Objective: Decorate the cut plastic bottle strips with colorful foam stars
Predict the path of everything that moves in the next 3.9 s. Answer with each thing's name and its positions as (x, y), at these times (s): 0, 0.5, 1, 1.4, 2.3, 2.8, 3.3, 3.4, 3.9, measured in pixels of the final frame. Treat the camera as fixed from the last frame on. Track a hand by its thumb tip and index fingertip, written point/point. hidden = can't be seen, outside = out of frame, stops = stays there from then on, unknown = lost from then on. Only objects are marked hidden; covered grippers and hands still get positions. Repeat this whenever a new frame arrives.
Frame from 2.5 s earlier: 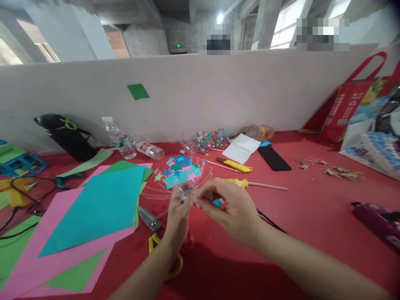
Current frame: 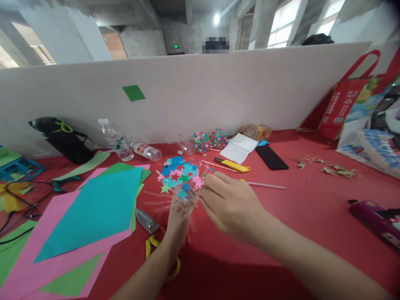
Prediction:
clear plastic bottle cut into strips with foam stars: (183, 193) (180, 189) (177, 189) (177, 190) (179, 190) (176, 190) stops
left hand: (190, 190)/(189, 186) (194, 193)/(186, 189) (190, 194)/(183, 189) (190, 193)/(182, 189) (189, 191)/(179, 186) (190, 192)/(181, 189) stops
right hand: (205, 197)/(204, 204) (212, 187)/(207, 186) (197, 201)/(193, 198) (198, 202)/(199, 205) (220, 185)/(221, 190) (207, 206)/(199, 206) (197, 204)/(190, 209) (195, 205)/(185, 206) (192, 206)/(184, 204)

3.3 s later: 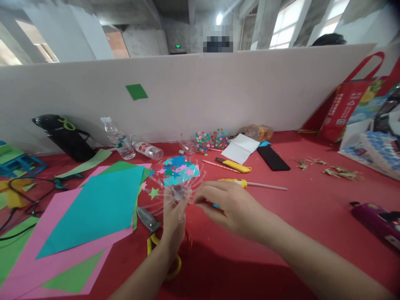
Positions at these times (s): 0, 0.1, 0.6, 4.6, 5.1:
right hand: (199, 203)/(192, 208) (197, 204)/(188, 205) (194, 205)/(186, 203) (196, 204)/(191, 204) (204, 202)/(199, 212)

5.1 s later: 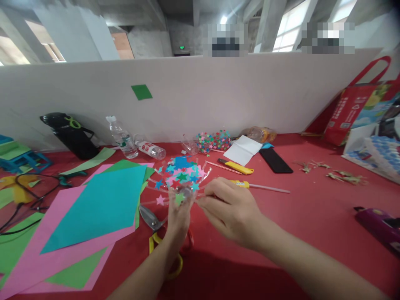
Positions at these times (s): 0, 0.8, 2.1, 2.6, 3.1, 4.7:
right hand: (208, 201)/(203, 212) (214, 192)/(203, 185) (202, 202)/(198, 203) (227, 188)/(216, 191) (202, 204)/(192, 201) (205, 204)/(194, 203)

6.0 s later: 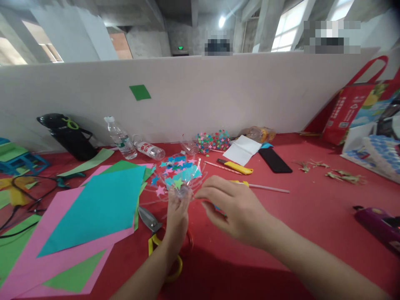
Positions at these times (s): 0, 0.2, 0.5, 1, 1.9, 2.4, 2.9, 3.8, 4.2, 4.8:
clear plastic bottle cut into strips with foam stars: (179, 187) (180, 189) (181, 190) (180, 188) (181, 189) (181, 189) (186, 191) (178, 190) stops
right hand: (206, 202)/(197, 205) (200, 206)/(191, 204) (199, 207)/(194, 208) (196, 211)/(186, 209) (199, 211)/(192, 217) (200, 204)/(195, 207) (205, 200)/(201, 208) (199, 205)/(198, 203) (197, 204)/(197, 200) (203, 201)/(204, 202)

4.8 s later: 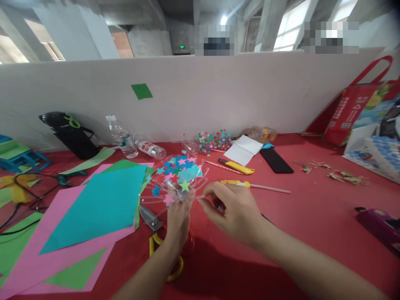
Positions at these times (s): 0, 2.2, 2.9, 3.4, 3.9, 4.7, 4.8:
right hand: (205, 201)/(205, 201) (215, 194)/(204, 190) (202, 203)/(195, 206) (203, 201)/(197, 205) (202, 204)/(196, 198) (203, 202)/(193, 202) (203, 202)/(193, 203)

